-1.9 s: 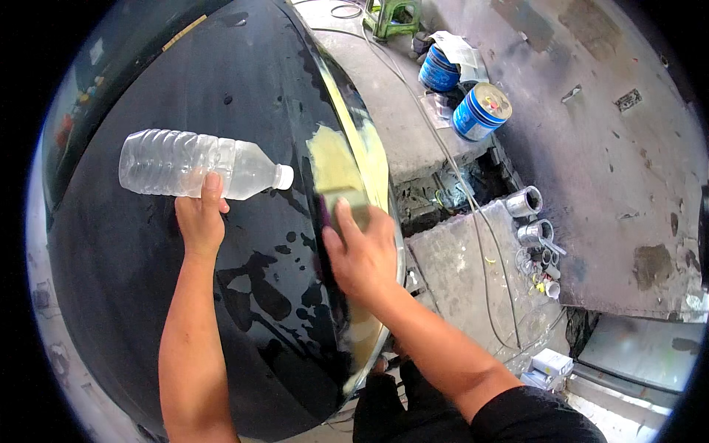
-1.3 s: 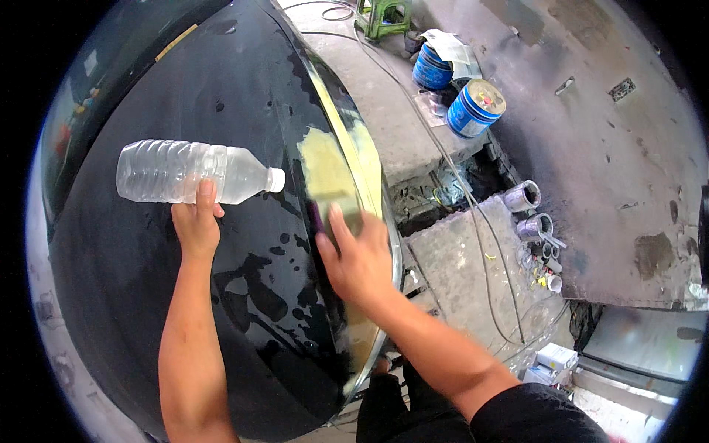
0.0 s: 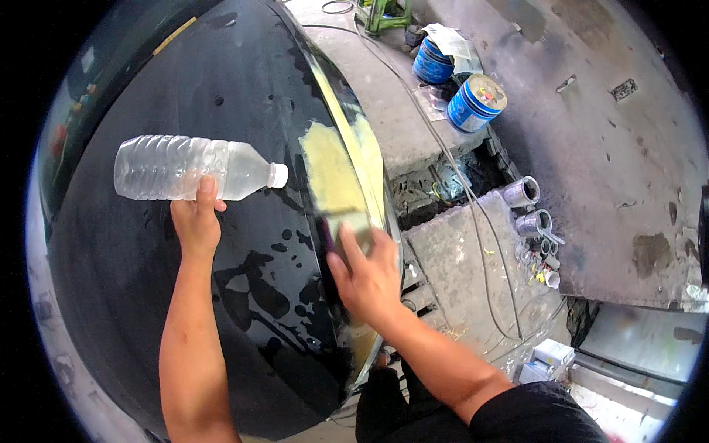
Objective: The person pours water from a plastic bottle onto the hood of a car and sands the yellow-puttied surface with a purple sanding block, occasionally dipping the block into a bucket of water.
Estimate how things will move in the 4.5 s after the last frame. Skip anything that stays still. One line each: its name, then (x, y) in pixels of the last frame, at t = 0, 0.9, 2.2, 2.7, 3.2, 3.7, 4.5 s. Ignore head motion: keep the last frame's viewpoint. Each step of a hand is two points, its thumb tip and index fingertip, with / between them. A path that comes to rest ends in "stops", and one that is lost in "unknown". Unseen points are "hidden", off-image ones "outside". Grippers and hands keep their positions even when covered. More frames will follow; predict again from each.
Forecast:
clear plastic water bottle: (197, 168) (190, 172) (202, 176) (206, 174) (210, 182) stops
olive-green sanding block: (350, 234) (347, 190) (324, 162) (324, 114) (323, 102) (321, 141) (323, 137)
purple sandpaper sheet: (328, 236) (324, 191) (301, 166) (303, 116) (304, 105) (298, 144) (300, 140)
left hand: (206, 175)/(214, 178) (206, 177)/(206, 166) (228, 183)/(217, 166) (230, 185)/(210, 160) (247, 187)/(221, 162) (246, 193)/(219, 165) (248, 193)/(221, 164)
right hand: (330, 252)/(342, 219) (329, 200)/(343, 169) (310, 177)/(319, 145) (309, 133)/(319, 106) (309, 129)/(318, 104) (307, 159)/(317, 130) (312, 158)/(320, 128)

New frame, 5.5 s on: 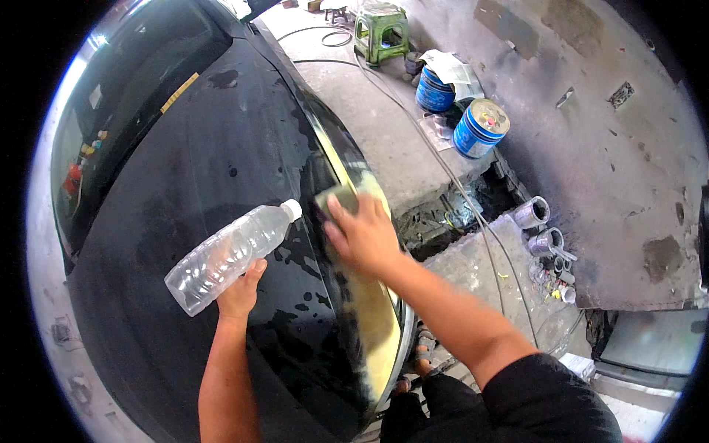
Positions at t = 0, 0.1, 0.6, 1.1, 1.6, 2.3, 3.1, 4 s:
clear plastic water bottle: (232, 254) (236, 250) (234, 248) (234, 248) (232, 241) (223, 245) (226, 239) (223, 244)
olive-green sanding block: (338, 204) (335, 165) (345, 164) (351, 179) (345, 175) (374, 286) (368, 239) (349, 313)
purple sandpaper sheet: (320, 210) (317, 168) (325, 168) (333, 184) (326, 178) (359, 293) (351, 244) (336, 324)
left hand: (264, 260)/(237, 234) (267, 257)/(239, 232) (262, 258)/(233, 230) (258, 258)/(231, 230) (249, 258)/(230, 229) (237, 256)/(223, 228) (238, 250)/(226, 223) (244, 254)/(226, 232)
right hand: (331, 218)/(333, 191) (327, 195)/(330, 168) (337, 194)/(340, 167) (343, 212)/(346, 185) (334, 204)/(341, 177) (371, 307)/(374, 281) (363, 267)/(366, 236) (354, 338)/(363, 305)

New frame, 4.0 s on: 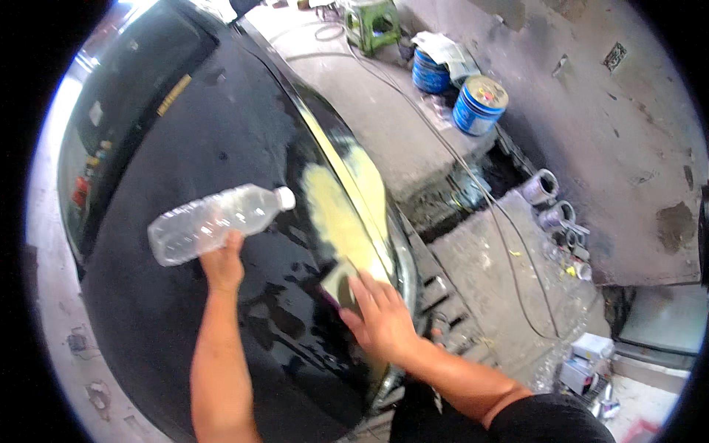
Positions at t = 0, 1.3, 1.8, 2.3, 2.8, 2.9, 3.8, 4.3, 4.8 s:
clear plastic water bottle: (218, 223) (220, 212) (217, 218) (210, 219) (198, 221) (203, 219) (208, 215) stops
olive-green sanding block: (342, 284) (320, 169) (306, 169) (298, 190) (297, 167) (301, 135) (303, 147) (314, 190) (321, 235)
purple sandpaper sheet: (329, 296) (307, 172) (290, 174) (288, 205) (292, 185) (293, 150) (289, 153) (300, 202) (308, 246)
left hand: (237, 230)/(222, 212) (242, 220)/(229, 201) (232, 221)/(226, 209) (225, 229)/(219, 211) (202, 232)/(199, 209) (206, 229)/(202, 206) (215, 223)/(211, 205) (213, 225)/(212, 209) (214, 225)/(214, 210)
right hand: (349, 310)/(357, 274) (315, 201)/(328, 180) (301, 195)/(313, 178) (292, 196)/(305, 184) (292, 172)/(307, 170) (293, 157)/(310, 154) (300, 169)/(313, 152) (312, 210)/(322, 184) (316, 251)/(324, 221)

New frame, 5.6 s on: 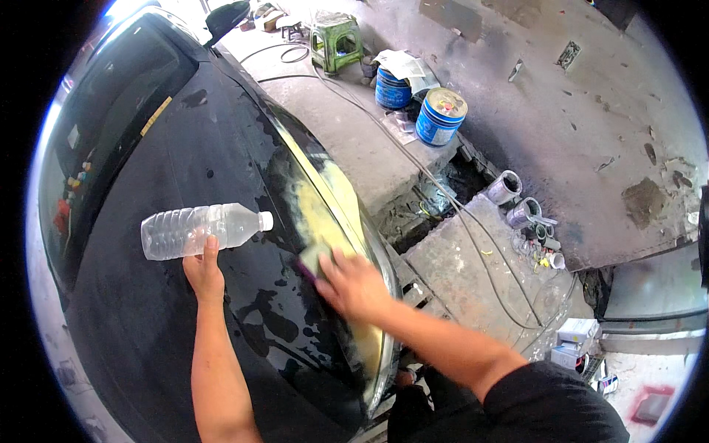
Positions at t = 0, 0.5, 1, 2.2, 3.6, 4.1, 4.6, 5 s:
clear plastic water bottle: (204, 229) (201, 228) (203, 227) (206, 242) (194, 239) (188, 247) (190, 248) (211, 245)
olive-green sanding block: (318, 260) (332, 294) (334, 266) hidden (200, 128) stops
purple sandpaper sheet: (306, 271) (321, 307) (319, 278) (194, 130) (409, 251) (430, 259) (417, 248) (412, 237)
left hand: (208, 236)/(204, 225) (204, 234)/(201, 225) (207, 232)/(205, 223) (212, 248)/(211, 245) (192, 241)/(197, 237) (183, 242)/(188, 242) (187, 246)/(195, 237) (210, 242)/(214, 233)
right hand: (317, 276)/(322, 247) (334, 309)/(335, 278) (344, 290)/(344, 261) (197, 108)/(195, 102) (419, 238)/(415, 233) (428, 251)/(416, 242) (419, 249)/(401, 232) (415, 254)/(400, 225)

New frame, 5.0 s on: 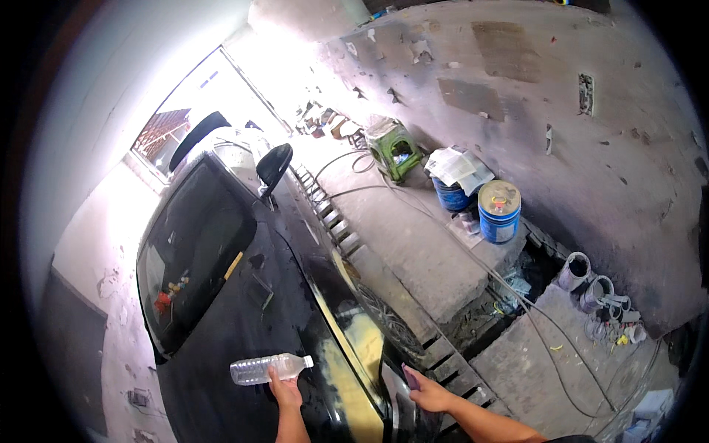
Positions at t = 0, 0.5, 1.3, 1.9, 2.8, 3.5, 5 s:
clear plastic water bottle: (269, 369) (265, 355) (258, 358) (256, 361) (254, 366) (259, 365) (264, 353)
purple sandpaper sheet: (411, 379) (356, 406) (356, 413) (343, 377) (336, 372) (318, 317) (344, 344)
left hand: (267, 368)/(273, 360) (260, 357)/(266, 352) (251, 359)/(261, 348) unknown
right hand: (407, 393)/(404, 368) (362, 415)/(351, 388) (327, 428)/(332, 401) (317, 394)/(321, 365) (310, 381)/(310, 356) (293, 328)/(299, 306) (319, 361)/(325, 334)

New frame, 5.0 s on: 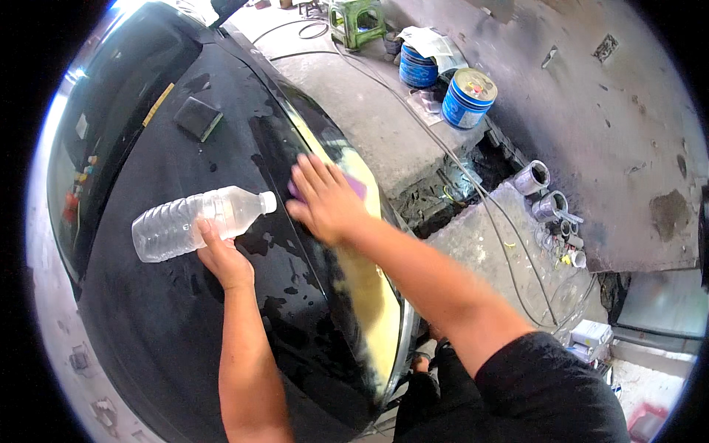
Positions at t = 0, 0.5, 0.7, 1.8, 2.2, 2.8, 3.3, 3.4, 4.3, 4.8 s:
clear plastic water bottle: (202, 223) (199, 221) (199, 224) (188, 236) (191, 217) (210, 193) (216, 191) (215, 190) (221, 184) (216, 178)
purple sandpaper sheet: (335, 189) (345, 217) (338, 209) (356, 298) (331, 235) (361, 277) (366, 325) (361, 306) (370, 427) (365, 426)
left hand: (195, 224)/(205, 210) (198, 219)/(205, 205) (195, 222)/(204, 209) (175, 242)/(187, 220) (182, 217)/(194, 201) (205, 194)/(218, 179) (210, 191)/(218, 176) (210, 188)/(220, 175) (206, 179)/(218, 165) (197, 173)/(210, 162)
right hand: (295, 221)/(301, 178) (307, 243)/(316, 200) (297, 240)/(303, 199) (315, 324)/(312, 272) (290, 273)/(297, 221) (321, 310)/(331, 259) (329, 354)/(339, 310) (322, 335)/(334, 290) outside/(352, 419) (339, 436)/(355, 410)

